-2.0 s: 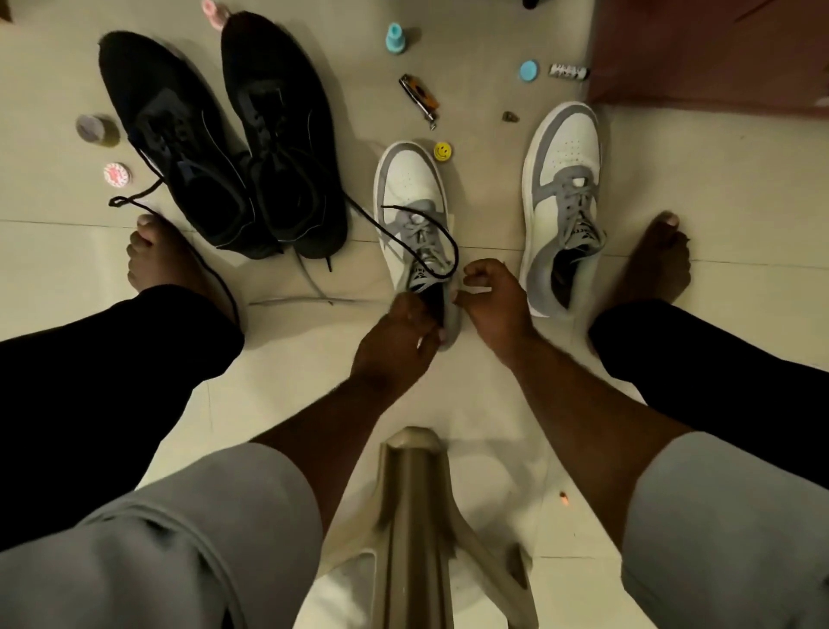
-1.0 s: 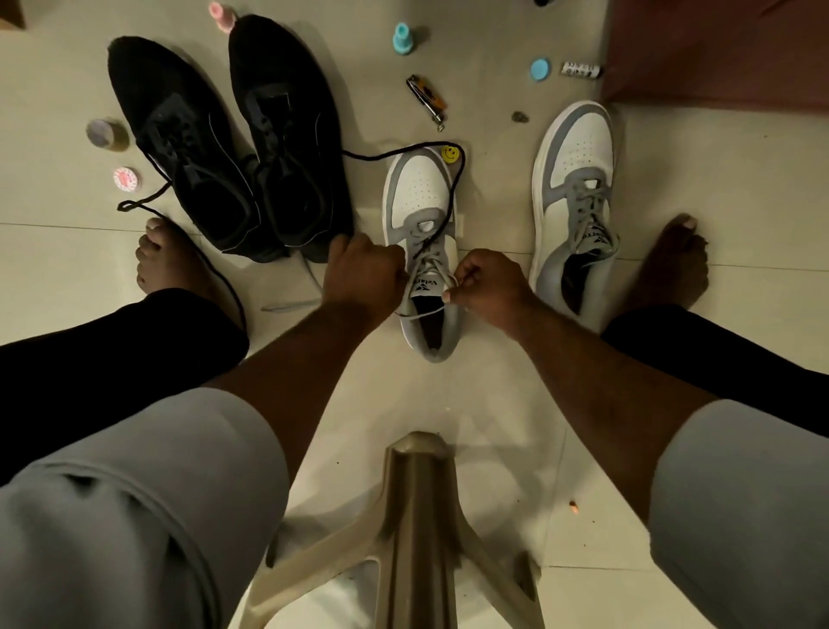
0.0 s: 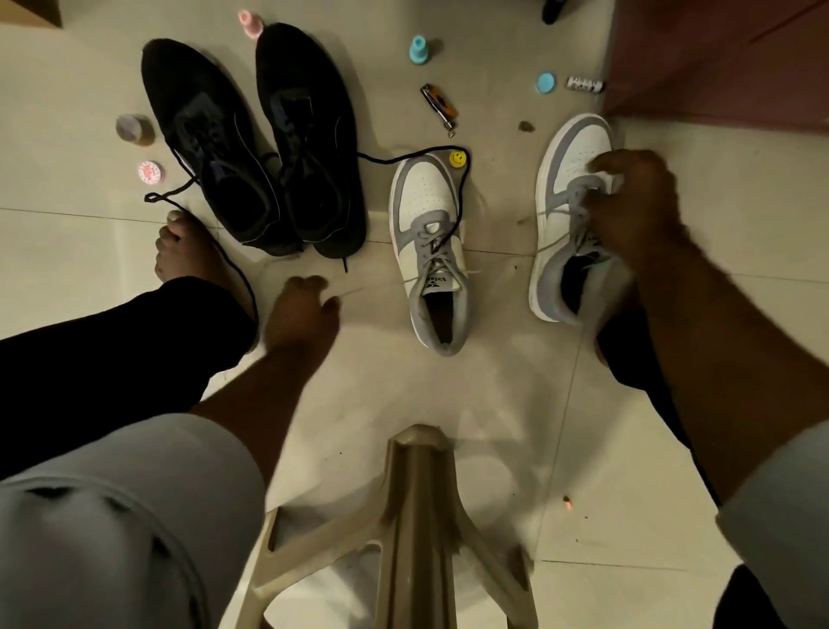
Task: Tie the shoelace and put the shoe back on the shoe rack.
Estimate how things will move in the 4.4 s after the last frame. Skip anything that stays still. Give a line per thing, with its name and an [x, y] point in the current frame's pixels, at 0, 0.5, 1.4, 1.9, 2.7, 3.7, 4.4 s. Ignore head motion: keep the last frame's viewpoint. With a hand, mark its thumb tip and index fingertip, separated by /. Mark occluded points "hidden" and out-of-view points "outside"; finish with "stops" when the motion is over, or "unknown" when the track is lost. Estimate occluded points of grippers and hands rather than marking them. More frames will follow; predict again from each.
white and grey sneaker (left of pair): [430, 252] [430, 252] [431, 299] [425, 293] [430, 262] [433, 270] [510, 212]
left hand: [334, 296]/[321, 281] [377, 274]/[373, 277] [402, 321]/[436, 269] [453, 338]/[457, 345] [428, 329]/[429, 324] [453, 338]/[417, 311] [500, 255]/[500, 249]
right hand: [587, 203]/[588, 177] [500, 271]/[500, 276] [461, 343]/[451, 369] [612, 249]/[596, 306] [434, 322]/[424, 320] [457, 322]/[482, 304] [536, 272]/[539, 263]

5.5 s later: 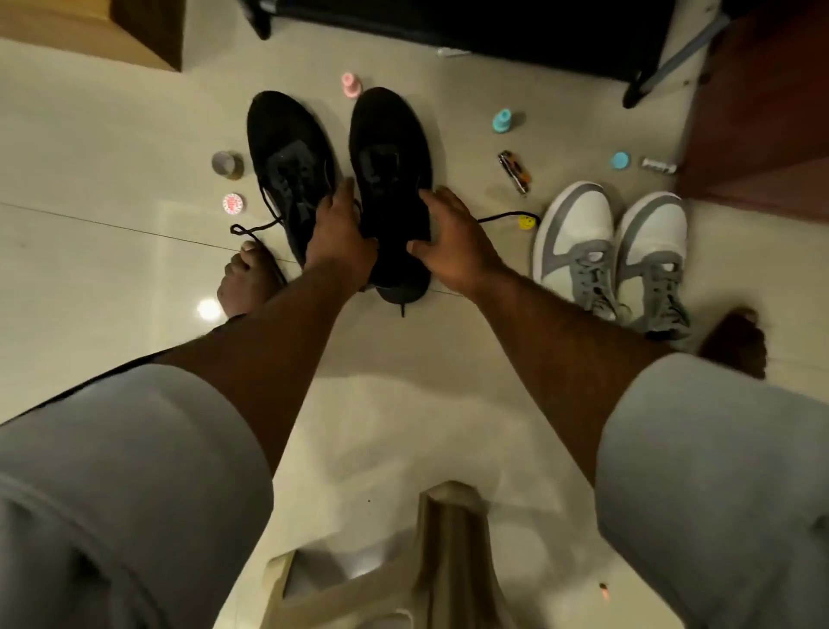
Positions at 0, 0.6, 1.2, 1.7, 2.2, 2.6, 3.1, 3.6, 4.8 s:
black shoe (right of pair): [391, 195] [456, 272] [507, 328] [480, 351] [504, 415] [523, 411] [477, 341] [469, 302] [452, 306]
left hand: [370, 239]/[349, 181] [407, 288]/[411, 286] [371, 344]/[338, 357] [380, 371]/[359, 404] [484, 442]/[457, 480] [499, 570]/[496, 576] [479, 365]/[472, 362] [423, 378]/[423, 375] [452, 378]/[459, 363]
right hand: [411, 244]/[424, 191] [470, 279]/[467, 277] [562, 348]/[555, 333] [538, 356]/[535, 341] [524, 411]/[533, 443] [497, 479]/[507, 486] [598, 353]/[599, 367] [454, 366]/[448, 362] [471, 373]/[474, 362]

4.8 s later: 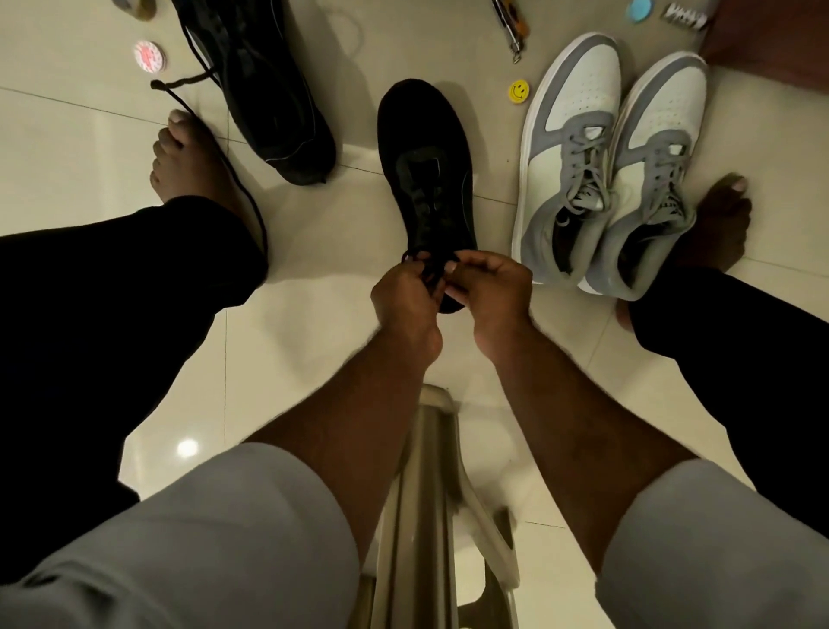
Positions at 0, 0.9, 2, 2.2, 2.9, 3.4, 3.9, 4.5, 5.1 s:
black shoe (right of pair): [427, 192] [429, 193] [431, 195] [431, 194] [443, 157] [453, 107] stops
black shoe (left of pair): [259, 78] [259, 78] [259, 78] [259, 78] [259, 78] [220, 22] [319, 155] [302, 147] [162, 159]
left hand: [426, 276]/[434, 259] [431, 265]/[429, 260] [429, 249]/[419, 222] [432, 275]/[407, 220] [434, 236]/[424, 180] [311, 165]/[295, 150] [340, 235]/[322, 189] [327, 202]/[316, 221] [384, 222]/[386, 243]
right hand: [447, 271]/[450, 259] [458, 282]/[454, 273] [451, 251]/[472, 233] [451, 272]/[465, 236] [482, 218]/[486, 205] [426, 160]/[421, 125] [383, 191]/[354, 134] [479, 69]/[473, 46] [377, 292]/[357, 268]

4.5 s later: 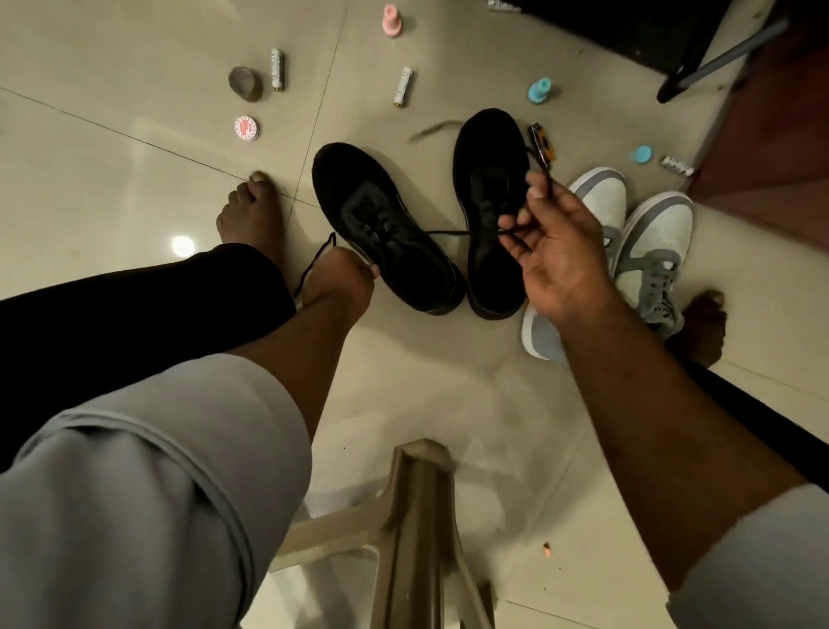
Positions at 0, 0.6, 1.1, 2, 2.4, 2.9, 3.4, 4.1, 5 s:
black shoe (left of pair): [386, 230] [368, 255] [364, 256] [389, 223] [384, 218] [392, 222] [394, 218] [396, 217] [419, 224]
left hand: [376, 265]/[361, 278] [447, 298]/[447, 314] [439, 311]/[438, 311] [409, 276]/[406, 268] [410, 291]/[392, 260] [414, 278]/[401, 272] [402, 291]/[380, 252] [408, 304]/[388, 254] [453, 313]/[436, 304]
right hand: [527, 192]/[524, 176] [447, 354]/[432, 333] [478, 277]/[466, 199] [439, 286]/[442, 274] [421, 280]/[426, 279] [453, 259]/[455, 258] [415, 283]/[409, 281] [412, 292]/[412, 274] [491, 314]/[487, 299]

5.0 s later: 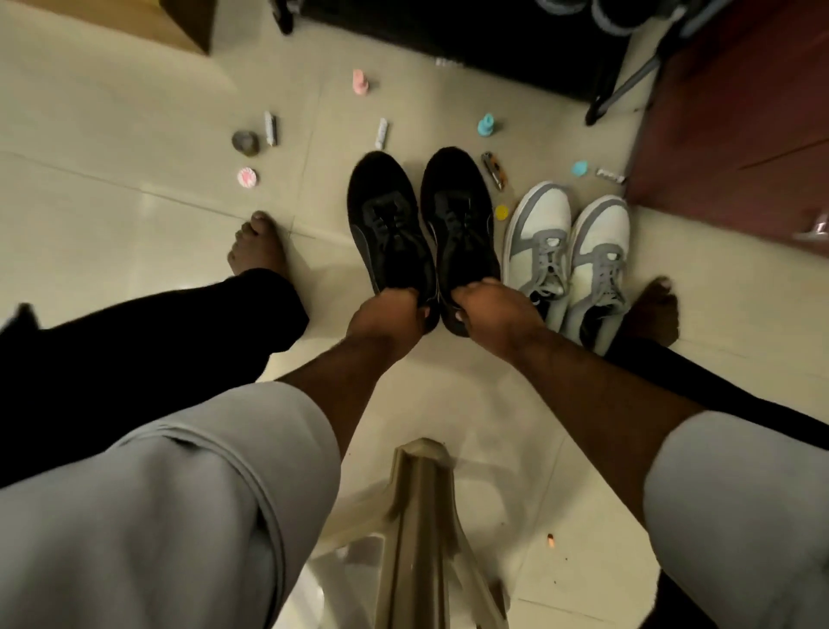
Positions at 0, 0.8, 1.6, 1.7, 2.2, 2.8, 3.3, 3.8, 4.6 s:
white and grey sneaker (left of pair): [538, 253] [538, 253] [538, 253] [538, 253] [547, 256] [536, 257] [543, 199] outside outside
white and grey sneaker (right of pair): [597, 272] [597, 272] [597, 272] [597, 272] [604, 272] [598, 275] [654, 239] outside outside
black shoe (right of pair): [460, 233] outside outside outside stops
black shoe (left of pair): [391, 236] outside outside outside stops
left hand: [426, 306]/[413, 302] outside outside outside [555, 319]/[564, 304] [537, 338]/[536, 314] [560, 345]/[568, 306] outside outside
right hand: [459, 305]/[456, 294] outside outside outside [596, 322]/[598, 313] [580, 338]/[570, 310] [651, 372]/[644, 308] outside outside

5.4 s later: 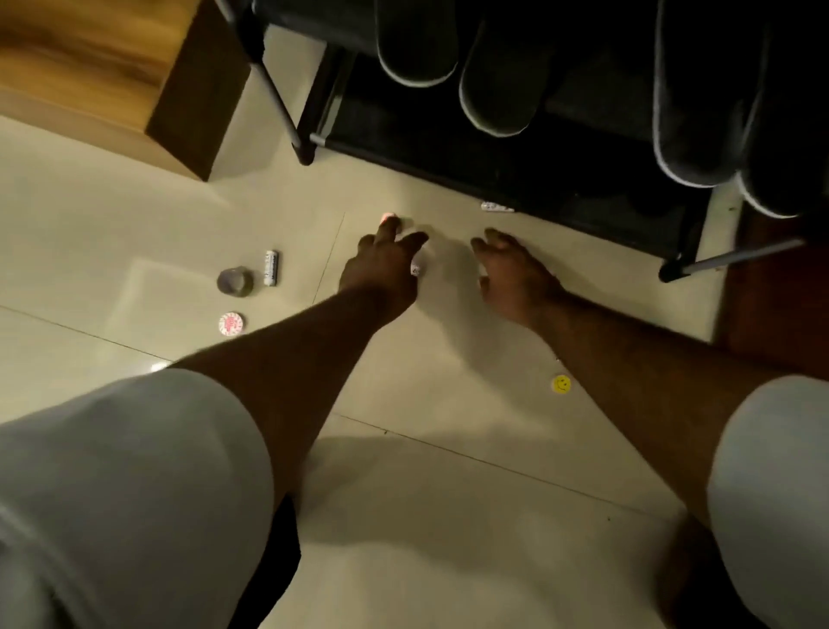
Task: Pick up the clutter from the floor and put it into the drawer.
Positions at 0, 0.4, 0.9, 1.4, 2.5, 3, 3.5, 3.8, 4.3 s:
small pink stamp: [387, 219] [394, 232] [404, 248] hidden outside stops
white battery: [496, 208] [493, 213] [488, 249] hidden outside stops
white battery: [695, 343] [695, 343] [695, 343] [695, 343] [695, 343] [695, 343] [652, 380] [802, 436] hidden
round blue cap: [661, 333] [661, 333] [661, 333] [661, 333] [661, 333] [661, 333] [642, 358] [736, 404] hidden
left hand: [405, 277]/[421, 232] [407, 249]/[417, 211] [392, 253]/[398, 246] unknown
right hand: [486, 273]/[477, 234] [490, 251]/[473, 206] [511, 251]/[489, 232] unknown

